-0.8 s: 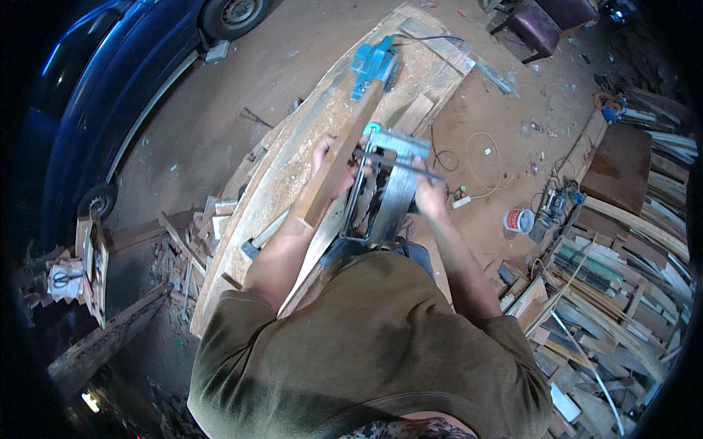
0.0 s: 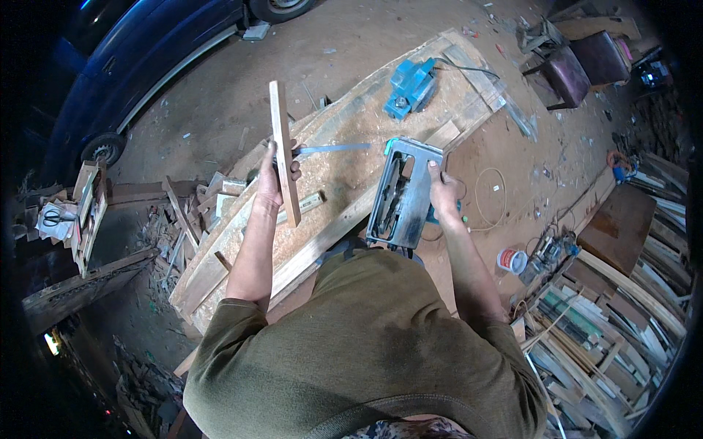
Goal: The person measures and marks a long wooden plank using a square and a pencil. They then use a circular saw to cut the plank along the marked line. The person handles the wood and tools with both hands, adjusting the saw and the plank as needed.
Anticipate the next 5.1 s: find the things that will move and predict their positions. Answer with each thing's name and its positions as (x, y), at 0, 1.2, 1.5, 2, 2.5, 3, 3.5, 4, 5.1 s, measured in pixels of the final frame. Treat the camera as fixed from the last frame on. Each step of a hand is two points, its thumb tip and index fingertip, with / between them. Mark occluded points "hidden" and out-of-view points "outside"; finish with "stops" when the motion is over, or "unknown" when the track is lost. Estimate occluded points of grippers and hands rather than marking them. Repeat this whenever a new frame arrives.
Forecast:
teal circular saw with metal base plate: (404, 194) (400, 192) (395, 193) (395, 193) (396, 193) (385, 186) (382, 191) (405, 190) (423, 212)
wooden saw guide fence with metal arm: (285, 154) (306, 141) (333, 140) (346, 143) (356, 139) (349, 122) (334, 121) (388, 136) (424, 159)
left hand: (273, 143)/(296, 141) (299, 123)/(317, 136) (327, 122)/(343, 138) (335, 124)/(358, 140) (348, 127)/(372, 139) (344, 121)/(360, 129) (339, 122)/(350, 127) (379, 121)/(397, 134) (434, 142)/(433, 158)
right hand: (432, 163)/(425, 174) (425, 158)/(422, 174) (417, 159)/(416, 176) (418, 159)/(417, 176) (421, 160)/(418, 172) (416, 158)/(407, 176) (406, 157)/(401, 169) (445, 162)/(432, 168) (416, 237)/(406, 247)

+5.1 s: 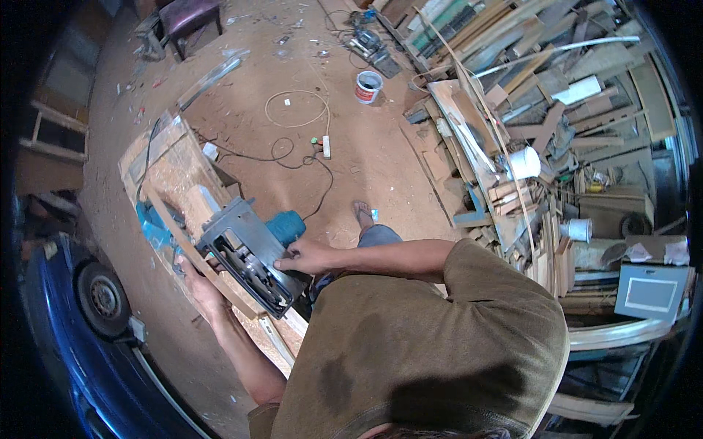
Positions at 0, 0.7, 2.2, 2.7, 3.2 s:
teal circular saw with metal base plate: (252, 258) (408, 188) (512, 154) (448, 235) (390, 353)
wooden saw guide fence with metal arm: (200, 261) (377, 176) (498, 144) (449, 262) (386, 400)
left hand: (181, 258)/(201, 247) (391, 184)/(366, 183) (506, 148)/(492, 149) (457, 285)/(445, 265) (394, 410)/(384, 391)
right hand: (276, 266)/(295, 265) (413, 184)/(404, 197) (463, 142)/(457, 152) (450, 222)/(438, 227) (399, 322)/(384, 321)

